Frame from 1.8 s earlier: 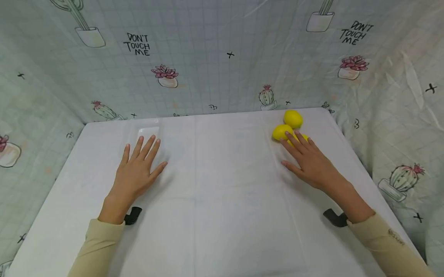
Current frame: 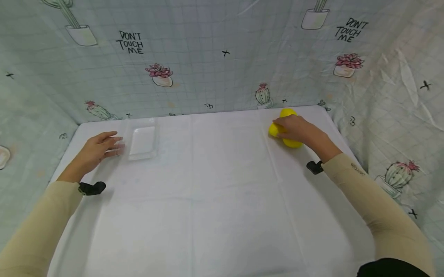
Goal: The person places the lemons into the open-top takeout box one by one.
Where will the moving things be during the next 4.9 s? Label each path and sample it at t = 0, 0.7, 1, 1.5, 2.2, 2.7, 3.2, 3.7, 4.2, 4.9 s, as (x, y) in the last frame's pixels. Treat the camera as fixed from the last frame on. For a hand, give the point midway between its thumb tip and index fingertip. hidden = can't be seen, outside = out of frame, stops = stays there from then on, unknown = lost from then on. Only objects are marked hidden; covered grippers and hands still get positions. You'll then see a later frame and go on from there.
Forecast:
yellow lemon: (277, 130) (274, 129) (269, 128) (251, 127) (216, 133) (182, 140) (157, 137) (134, 132) (138, 132) (142, 132)
left hand: (116, 136) (119, 139) (121, 141) stops
right hand: (275, 130) (271, 130) (266, 129) (248, 129) (211, 135) (178, 140) (152, 136) (129, 131) (131, 131) (135, 131)

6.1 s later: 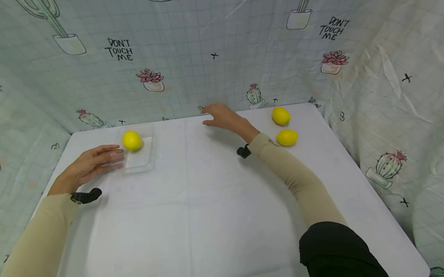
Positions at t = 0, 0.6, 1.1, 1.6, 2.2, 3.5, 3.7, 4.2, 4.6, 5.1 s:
yellow lemon: (287, 138) (287, 138) (287, 138) (287, 138) (287, 138) (283, 142) (281, 143) (273, 148) (264, 150) (254, 150)
right hand: (200, 118) (238, 130) (268, 133) (284, 135) (284, 139) (280, 144) (278, 144) (270, 149) (261, 150) (251, 150)

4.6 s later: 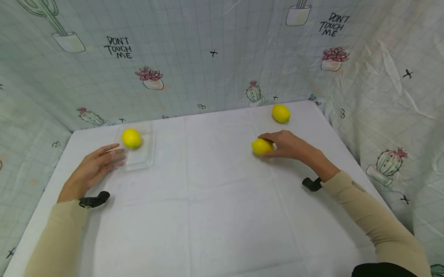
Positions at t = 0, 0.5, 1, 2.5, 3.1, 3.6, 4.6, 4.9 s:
yellow lemon: (262, 147) (252, 147) (235, 147) (177, 145) (159, 143) (143, 137) (126, 135) (124, 136)
right hand: (261, 148) (250, 148) (232, 147) (174, 148) (156, 145) (139, 139) (121, 136) (121, 137)

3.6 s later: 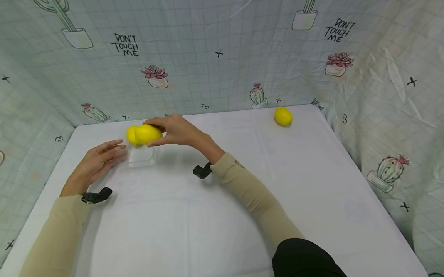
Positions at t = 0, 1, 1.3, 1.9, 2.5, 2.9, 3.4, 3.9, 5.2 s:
yellow lemon: (148, 135) (130, 132) (129, 133) (133, 136) (140, 138) (140, 149) stops
right hand: (143, 136) (124, 133) (125, 134) (129, 135) (137, 138) (153, 131) (199, 134) (241, 128) (276, 113)

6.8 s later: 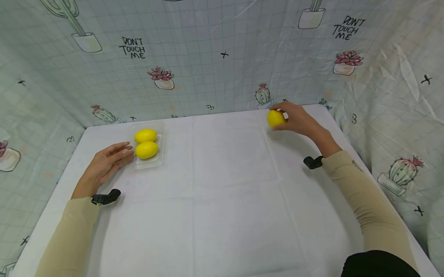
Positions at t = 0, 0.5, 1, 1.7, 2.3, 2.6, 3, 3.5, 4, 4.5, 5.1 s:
yellow lemon: (276, 119) (266, 121) (256, 123) (247, 126) (242, 125) (238, 127) (233, 130) (223, 131) (211, 135) (196, 137) (182, 138)
right hand: (271, 119) (261, 122) (252, 124) (243, 127) (237, 127) (234, 128) (229, 131) (219, 134) (206, 136) (191, 138) (176, 139)

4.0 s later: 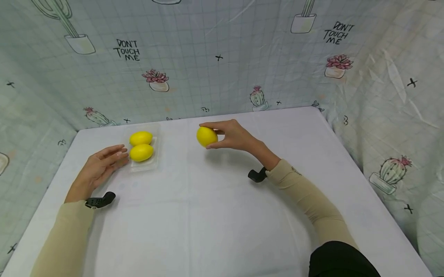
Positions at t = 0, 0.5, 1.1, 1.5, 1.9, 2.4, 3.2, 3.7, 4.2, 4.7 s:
yellow lemon: (207, 137) (192, 139) (177, 140) (166, 138) (160, 137) (153, 135) (140, 134) (143, 141) (145, 144) (146, 144)
right hand: (202, 138) (187, 140) (171, 141) (161, 139) (154, 138) (146, 135) (133, 135) (134, 141) (137, 143) (137, 143)

